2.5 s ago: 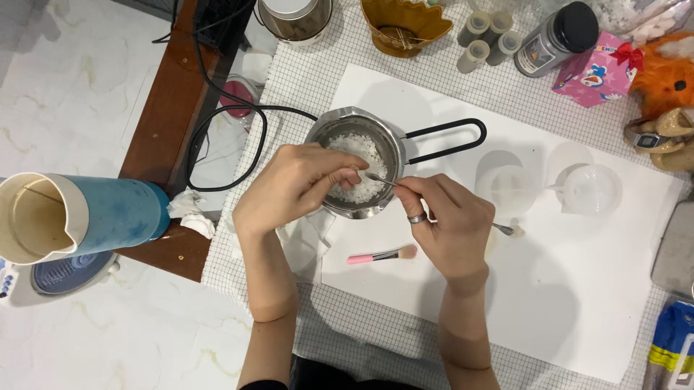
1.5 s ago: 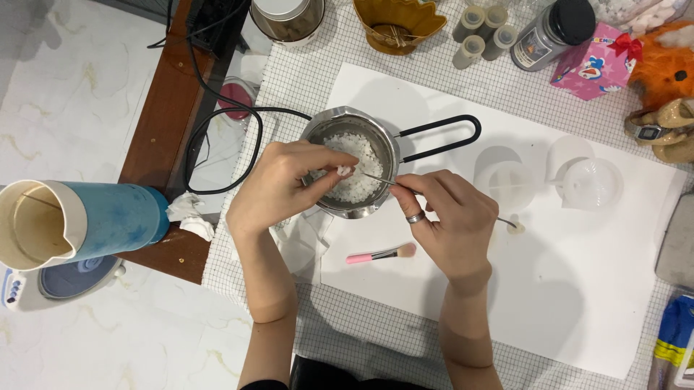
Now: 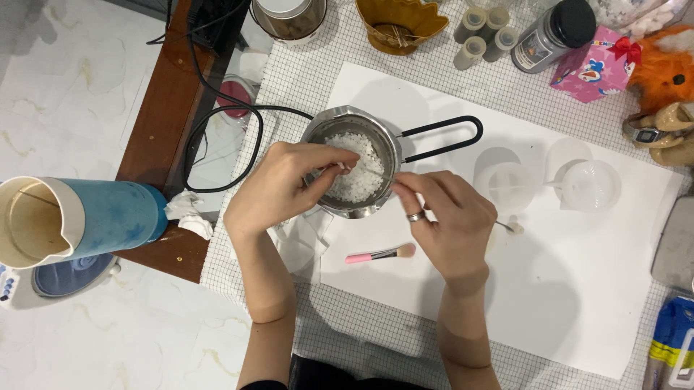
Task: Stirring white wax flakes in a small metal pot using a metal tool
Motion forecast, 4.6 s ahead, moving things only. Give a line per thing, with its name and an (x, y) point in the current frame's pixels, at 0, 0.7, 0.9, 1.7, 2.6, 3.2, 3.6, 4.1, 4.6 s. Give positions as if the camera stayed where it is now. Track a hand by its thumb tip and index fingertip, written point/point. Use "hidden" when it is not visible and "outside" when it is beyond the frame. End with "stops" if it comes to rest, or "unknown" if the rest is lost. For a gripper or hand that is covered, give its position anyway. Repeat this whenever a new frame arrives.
thin metal stirring tool: (434, 199) (545, 256) (426, 183) (398, 175) (380, 180) (383, 177) (379, 180) (381, 185) (372, 189)
left hand: (337, 172)/(359, 163) (332, 145)/(343, 129) (310, 138)/(286, 110) (297, 185)/(288, 153) stops
right hand: (398, 177)/(397, 177) (594, 277)/(608, 285) (441, 186)/(430, 186) (414, 181)/(399, 181) (416, 196)/(384, 190) (404, 184)/(384, 186) (404, 186)/(380, 190) (402, 188)/(382, 192) (389, 189)/(374, 194)

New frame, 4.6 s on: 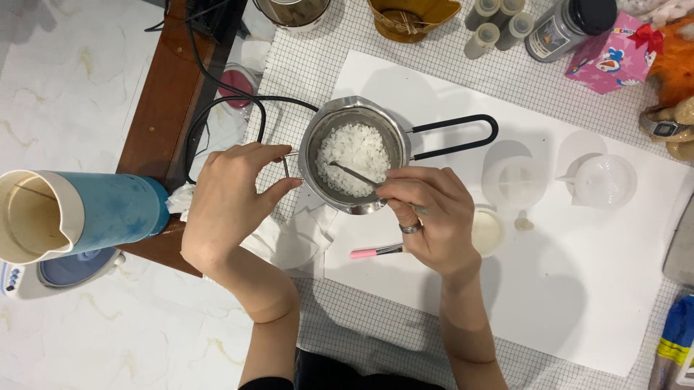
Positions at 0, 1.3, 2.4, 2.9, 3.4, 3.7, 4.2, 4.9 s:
thin metal stirring tool: (378, 186) (390, 174) (420, 181) (414, 182) (415, 180) (412, 180) stops
right hand: (397, 187)/(380, 192) (405, 177)/(391, 183) (439, 179)/(423, 190) (433, 181)/(418, 190) (434, 177)/(420, 188) (429, 177)/(417, 188) stops

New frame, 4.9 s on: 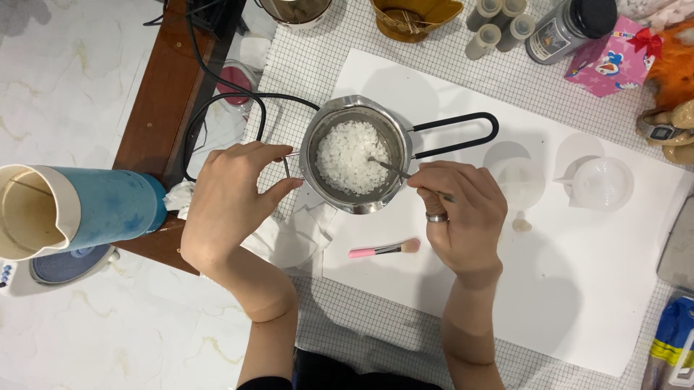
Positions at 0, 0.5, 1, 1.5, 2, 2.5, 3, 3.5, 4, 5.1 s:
thin metal stirring tool: (411, 178) (413, 181) (414, 181) (403, 183) (400, 183) (400, 181) (407, 171) (405, 170) (434, 174) (461, 185)
left hand: (300, 181)/(290, 151) (299, 182)/(289, 151) (299, 181)/(289, 150) (299, 182)/(290, 149) (299, 181)/(290, 150) (298, 181)/(290, 149) (299, 182)/(290, 150) (298, 182)/(290, 151) (295, 154)/(294, 130) (348, 166)/(349, 160)
right hand: (430, 176)/(416, 184) (427, 182)/(418, 187) (433, 181)/(420, 187) (423, 182)/(407, 189) (419, 184)/(404, 189) (418, 180)/(405, 188) (428, 173)/(409, 179) (425, 171)/(407, 178) (475, 188)/(455, 183) (521, 193)/(503, 193)

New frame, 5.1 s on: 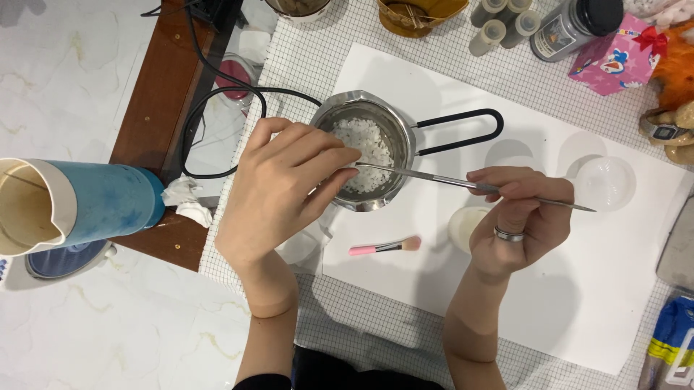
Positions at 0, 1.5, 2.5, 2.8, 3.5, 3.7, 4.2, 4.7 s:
thin metal stirring tool: (468, 184) (506, 185) (506, 196) (510, 203) (500, 197) (497, 199) stops
left hand: (354, 163)/(355, 157) (337, 158)/(338, 160) (376, 177)/(381, 182) (373, 183)/(381, 191) (365, 176)/(361, 186) stops
right hand: (530, 193)/(510, 193) (593, 199)/(559, 186) (597, 214)/(552, 208) (596, 222)/(562, 209) (576, 216)/(543, 203) (571, 218)/(541, 206) stops

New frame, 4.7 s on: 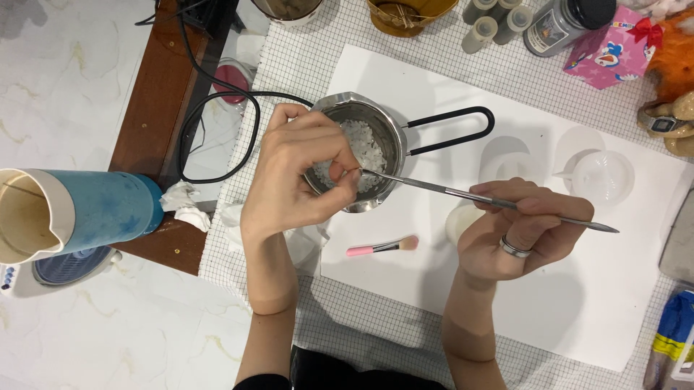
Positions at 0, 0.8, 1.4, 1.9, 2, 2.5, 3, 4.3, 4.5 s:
thin metal stirring tool: (484, 199) (510, 190) (404, 172) (403, 174) (403, 174) (386, 169) (362, 175) (366, 176) (360, 178)
left hand: (351, 175)/(345, 184) (340, 157)/(348, 166) (321, 135)/(332, 136) (300, 122)/(306, 118) (298, 118)/(299, 113) (244, 134)/(256, 106) (289, 185)/(289, 139) (281, 173)/(286, 153) (279, 171)/(285, 151)
right hand: (554, 213)/(529, 207) (595, 215)/(563, 199) (437, 175)/(415, 179) (427, 177)/(410, 183) (426, 176)/(409, 182) (385, 173)/(380, 166) (371, 182)/(362, 175) (368, 186)/(359, 179) (362, 186)/(355, 182)

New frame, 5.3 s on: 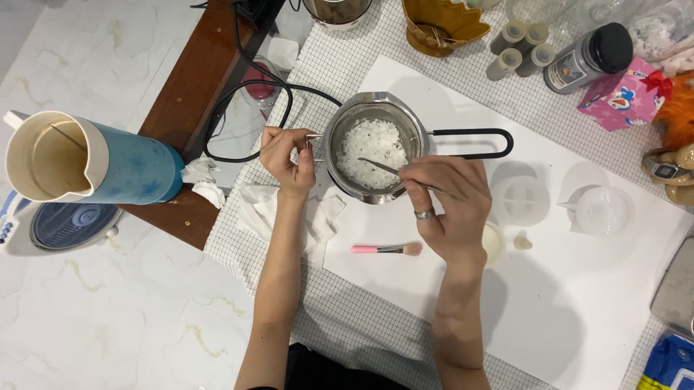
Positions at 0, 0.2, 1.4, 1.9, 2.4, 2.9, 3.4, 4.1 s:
thin metal stirring tool: (410, 178) (384, 189) (418, 165) (423, 165) (424, 164) (423, 163) (433, 164) (423, 163)
right hand: (406, 180)/(401, 178) (381, 185)/(379, 185) (418, 165)/(410, 168) (417, 165)/(413, 168) (422, 165)/(417, 166) (421, 161)/(417, 165) (431, 166)/(424, 165) (419, 163)/(413, 164)

